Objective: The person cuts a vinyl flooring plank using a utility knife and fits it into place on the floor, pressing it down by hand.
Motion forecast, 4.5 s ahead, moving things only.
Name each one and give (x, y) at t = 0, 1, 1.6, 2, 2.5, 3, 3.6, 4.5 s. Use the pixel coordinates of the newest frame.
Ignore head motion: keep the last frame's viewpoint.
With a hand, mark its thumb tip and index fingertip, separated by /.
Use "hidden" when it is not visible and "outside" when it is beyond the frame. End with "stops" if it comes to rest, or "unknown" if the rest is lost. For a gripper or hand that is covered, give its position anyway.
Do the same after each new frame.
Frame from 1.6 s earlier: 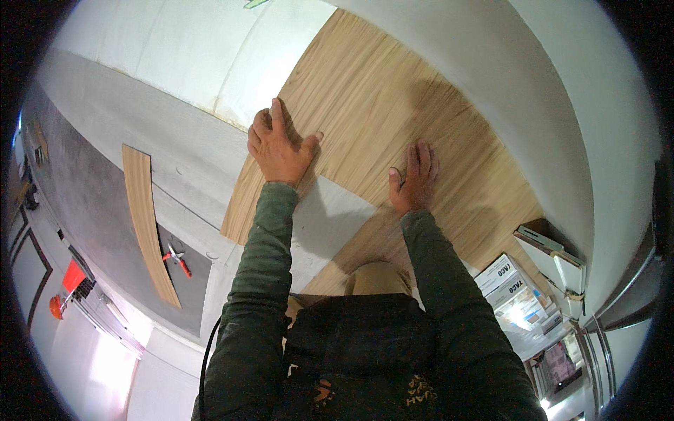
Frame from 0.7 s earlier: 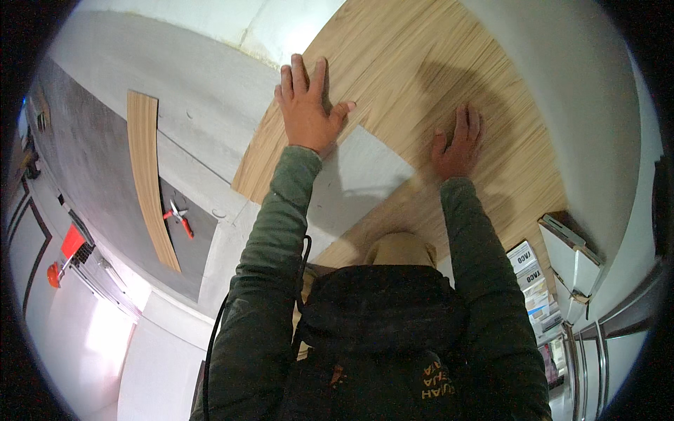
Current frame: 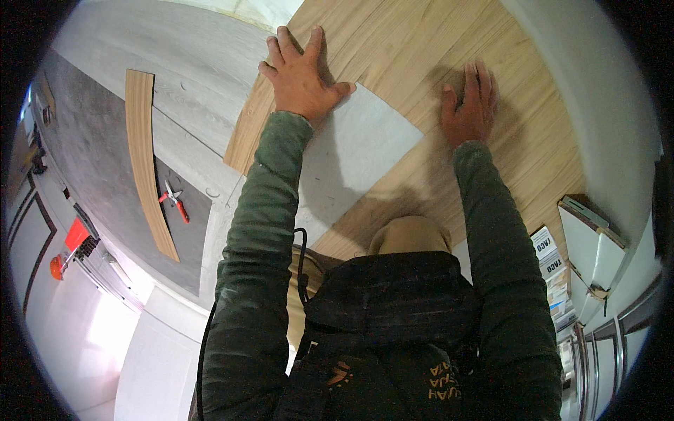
light oak vinyl plank: (301, 51) (302, 49) (316, 40) (326, 30) (324, 31) (319, 36) (335, 54) (324, 62)
left hand: (344, 86)/(319, 29) (344, 86)/(318, 29) (367, 52)/(315, 23) (392, 26)/outside (401, 28)/outside (366, 40)/(323, 8) (260, 168)/(240, 173) (239, 178)/(250, 176)
right hand: (451, 87)/(469, 65) (442, 86)/(466, 63) (440, 92)/(464, 70) (439, 91)/(465, 68) (436, 91)/(461, 66) (439, 92)/(463, 68) (417, 9)/outside (389, 7)/outside

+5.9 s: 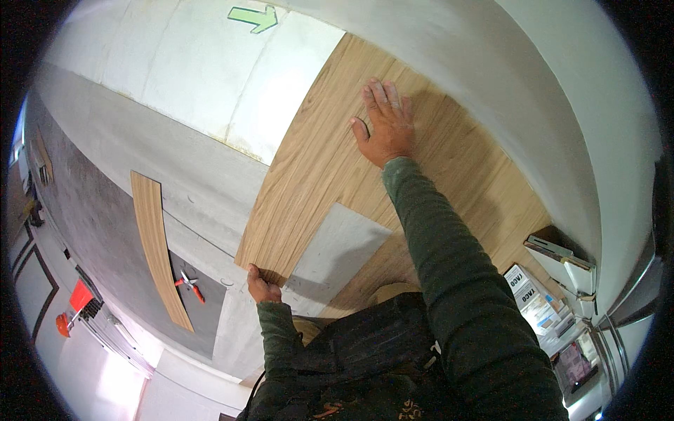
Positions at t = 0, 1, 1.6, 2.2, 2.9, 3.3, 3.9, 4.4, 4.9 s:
light oak vinyl plank: (301, 156) (301, 161) (302, 157) (302, 156) (305, 164) (305, 159) (302, 159) (306, 164) (319, 174)
left hand: (250, 265)/(258, 260) (250, 264)/(256, 261) (250, 266)/(258, 264) (250, 260)/(250, 271) (306, 231)/(254, 221) (304, 233)/(253, 222) (267, 248)/(245, 266) (271, 246)/(249, 265) (235, 256)/(225, 279)
right hand: (356, 121)/(369, 89) (351, 148)/(366, 87) (349, 150)/(361, 95) (347, 152)/(361, 95) (353, 148)/(366, 94) (350, 151)/(364, 96) (346, 152)/(361, 97) (350, 149)/(363, 95) (366, 138)/(377, 87)

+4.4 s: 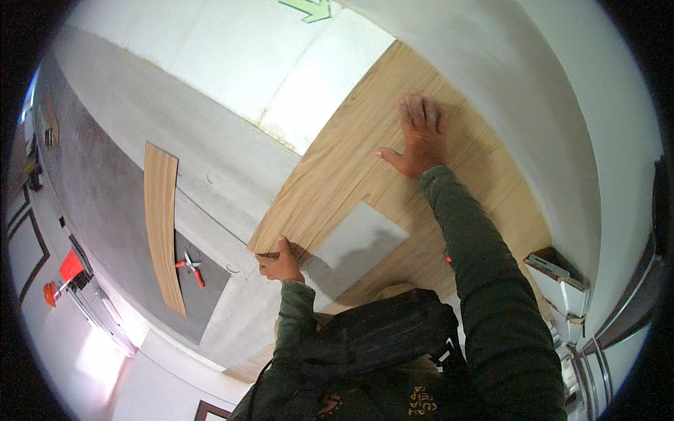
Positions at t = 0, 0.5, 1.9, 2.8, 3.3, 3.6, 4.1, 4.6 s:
light oak vinyl plank: (331, 160) (342, 171) (334, 158) (328, 162) (328, 167) (327, 166) (324, 173) (331, 172)
left hand: (283, 237)/(256, 254) (243, 243)/(229, 266) (282, 241)/(263, 258) (284, 243)/(267, 251) (285, 240)/(265, 254) (284, 240)/(264, 257) (289, 239)/(266, 260) (237, 245)/(230, 264)
right hand: (379, 151)/(400, 102) (394, 143)/(412, 96) (375, 152)/(396, 105) (379, 149)/(399, 102) (381, 149)/(405, 98) (381, 148)/(403, 97) (381, 143)/(401, 97) (400, 132)/(414, 97)

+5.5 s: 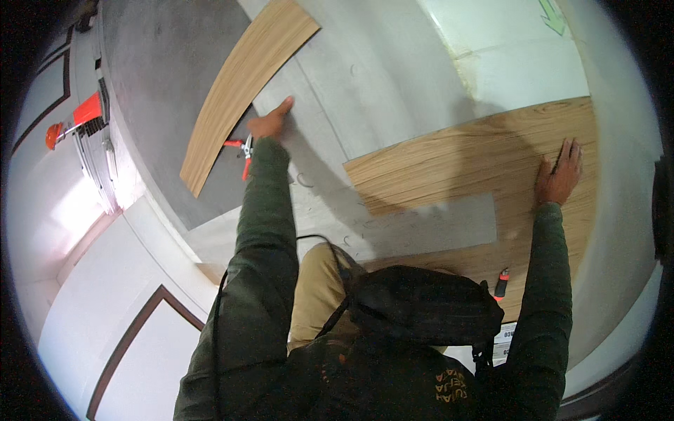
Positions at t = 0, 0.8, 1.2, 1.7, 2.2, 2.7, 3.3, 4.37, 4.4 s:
short light gray vinyl plank: (299, 118) (380, 178) (449, 171) (449, 172) (452, 172) (447, 173) (447, 170) (467, 181) (467, 181)
left hand: (286, 104)/(257, 122) (318, 130)/(328, 130) (393, 125)/(388, 135) (399, 140)/(366, 128) (406, 142)/(372, 130) (409, 143)/(376, 130) (390, 111)/(356, 91) (408, 85)/(387, 68) (408, 85)/(388, 68)
right hand: (544, 153)/(567, 137) (538, 150)/(565, 136) (542, 149)/(566, 132) (536, 151)/(563, 135) (536, 152)/(565, 138) (494, 202)/(524, 185) (472, 220)/(497, 202) (473, 223)/(490, 211) (473, 222)/(491, 211)

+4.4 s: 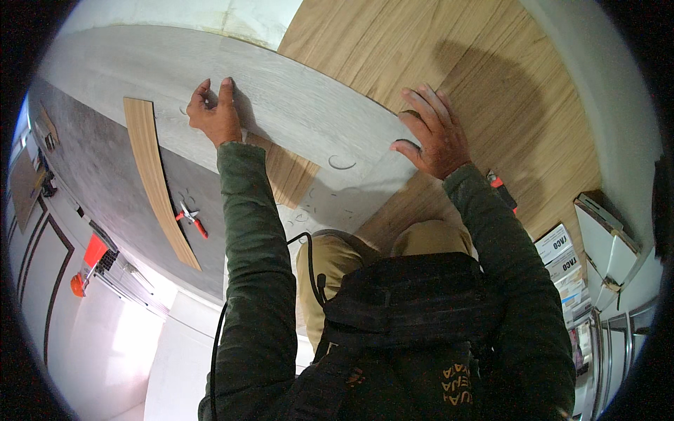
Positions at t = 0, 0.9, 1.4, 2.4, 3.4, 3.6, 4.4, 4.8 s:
left hand: (229, 81)/(210, 83) (227, 82)/(208, 85) (227, 83)/(208, 85) (234, 87)/(213, 89) (242, 60)/(213, 85) (248, 49)/(213, 82) stops

